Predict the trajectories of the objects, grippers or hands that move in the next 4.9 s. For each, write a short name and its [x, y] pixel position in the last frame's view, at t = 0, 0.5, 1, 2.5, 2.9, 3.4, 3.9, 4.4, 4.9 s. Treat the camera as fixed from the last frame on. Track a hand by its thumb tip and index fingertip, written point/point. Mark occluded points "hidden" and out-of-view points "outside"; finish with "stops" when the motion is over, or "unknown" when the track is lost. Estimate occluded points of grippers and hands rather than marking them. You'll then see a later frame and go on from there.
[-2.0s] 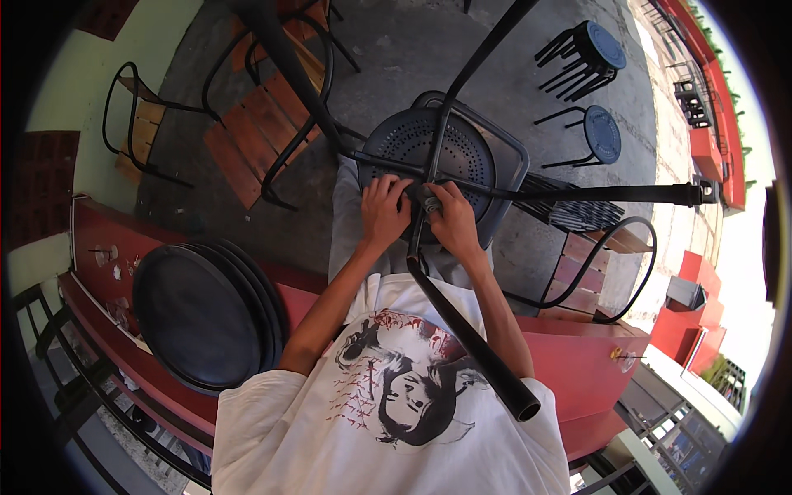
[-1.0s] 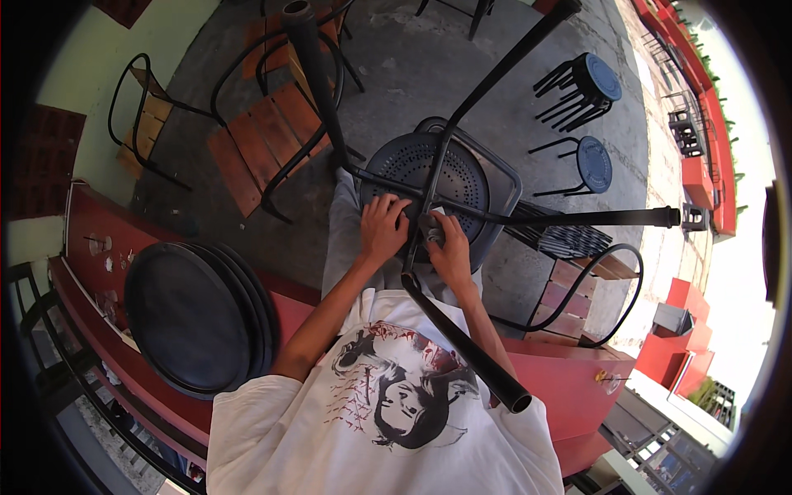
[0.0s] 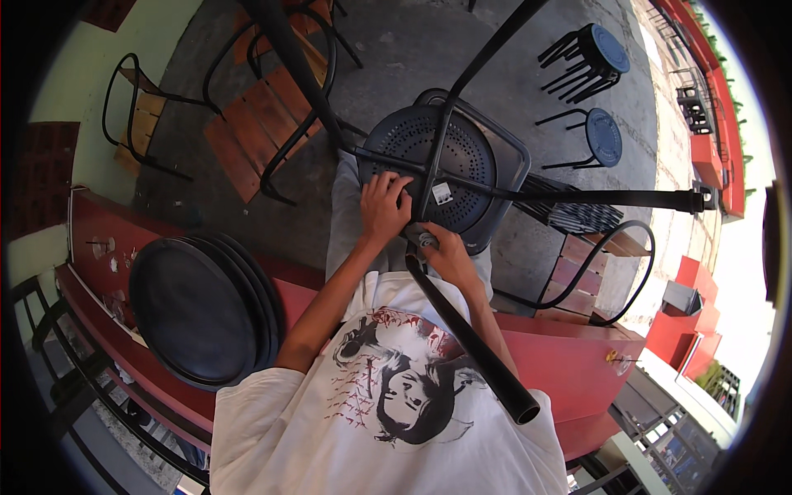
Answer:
small gray piece of sandpaper: [421, 236] [424, 228] [423, 228] [426, 228] [434, 218] [437, 183] [422, 181] [417, 183] [409, 195]
right hand: [425, 243]/[420, 225] [426, 240]/[424, 219] [423, 237]/[422, 219] [423, 237]/[423, 219] [431, 229]/[431, 213] [438, 192]/[437, 171] [425, 188]/[427, 177] [424, 190]/[426, 176] [417, 205]/[426, 195]

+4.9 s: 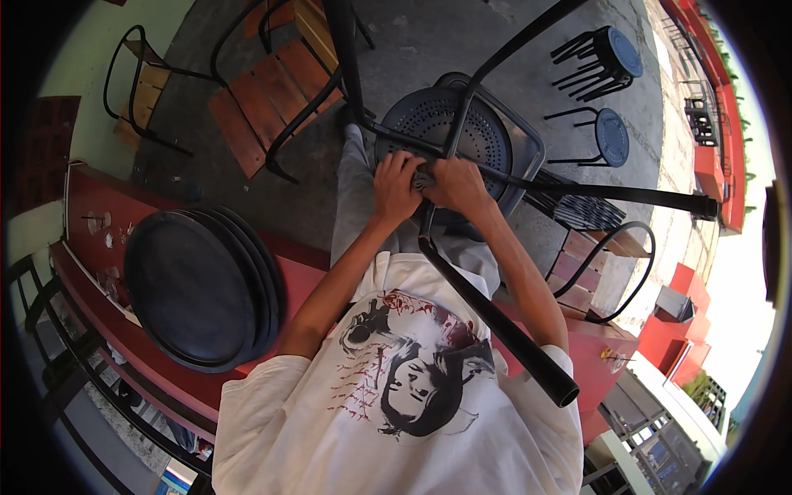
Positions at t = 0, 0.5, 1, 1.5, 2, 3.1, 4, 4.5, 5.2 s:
small gray piece of sandpaper: [422, 178] [442, 160] [423, 205] [464, 176] [455, 170] [449, 188] [431, 220] [435, 212] [443, 188]
right hand: [430, 188]/[440, 179] [446, 172]/[447, 156] [427, 213]/[432, 203] [465, 185]/[471, 169] [454, 180]/[459, 163] [448, 201]/[448, 184] [436, 230]/[437, 213] [438, 221]/[436, 212] [442, 196]/[445, 185]

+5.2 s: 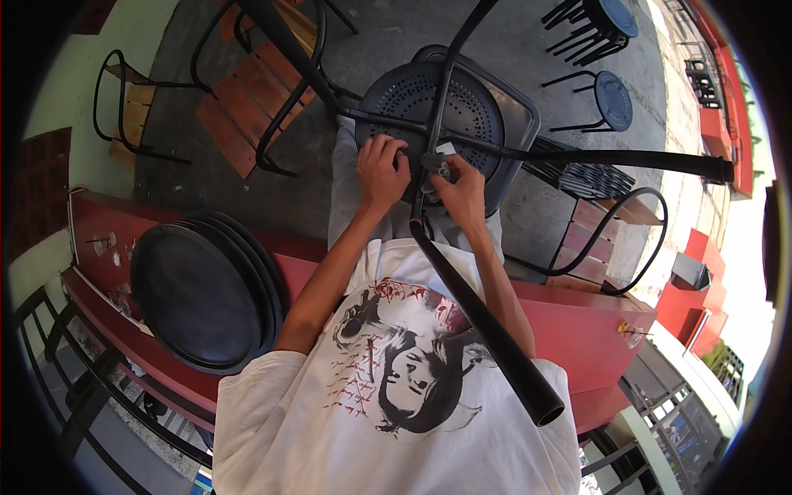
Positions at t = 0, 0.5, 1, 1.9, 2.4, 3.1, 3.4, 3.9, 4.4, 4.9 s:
small gray piece of sandpaper: [436, 166] [427, 187] [446, 165] [435, 176] [445, 153] [426, 201] [442, 163] [434, 176] [449, 151] [431, 186]
right hand: [435, 175]/[437, 163] [424, 196]/[427, 188] [440, 174]/[444, 162] [435, 187]/[438, 171] [442, 161]/[447, 142] [427, 209]/[425, 189] [439, 175]/[441, 159] [434, 189]/[435, 168] [446, 159]/[450, 140] [433, 198]/[432, 179]

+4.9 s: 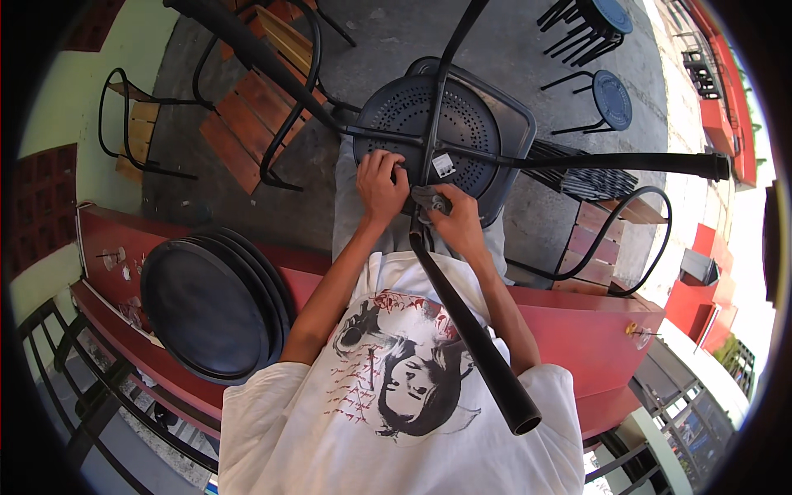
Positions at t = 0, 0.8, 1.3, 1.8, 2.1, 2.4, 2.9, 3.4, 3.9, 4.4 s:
small gray piece of sandpaper: [429, 198] [425, 213] [431, 186] [435, 176] [423, 211] [434, 228] [449, 199] [427, 187] [413, 154] [411, 162]
right hand: [432, 210]/[430, 191] [430, 221]/[428, 204] [435, 197]/[436, 182] [433, 185]/[437, 171] [426, 220]/[424, 202] [431, 233]/[425, 221] [445, 210]/[441, 196] [433, 193]/[425, 176] [422, 160]/[429, 156] [420, 164]/[427, 163]

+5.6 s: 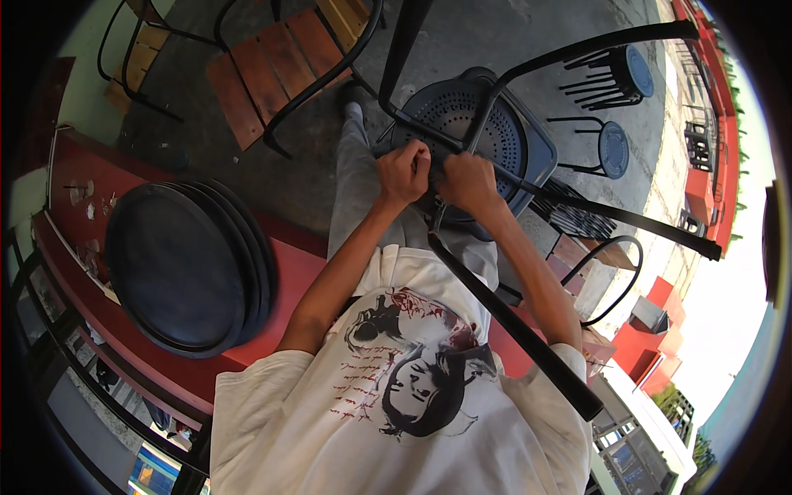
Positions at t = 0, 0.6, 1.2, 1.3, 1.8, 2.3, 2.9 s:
small gray piece of sandpaper: [438, 174] [426, 202] [491, 170] [485, 163] [450, 199] [442, 214] [466, 179]
right hand: [441, 188]/[449, 179] [431, 207]/[440, 197] [486, 179]/[491, 163] [486, 172]/[493, 154] [457, 207]/[456, 190] [449, 222]/[444, 206] [466, 190]/[467, 174]

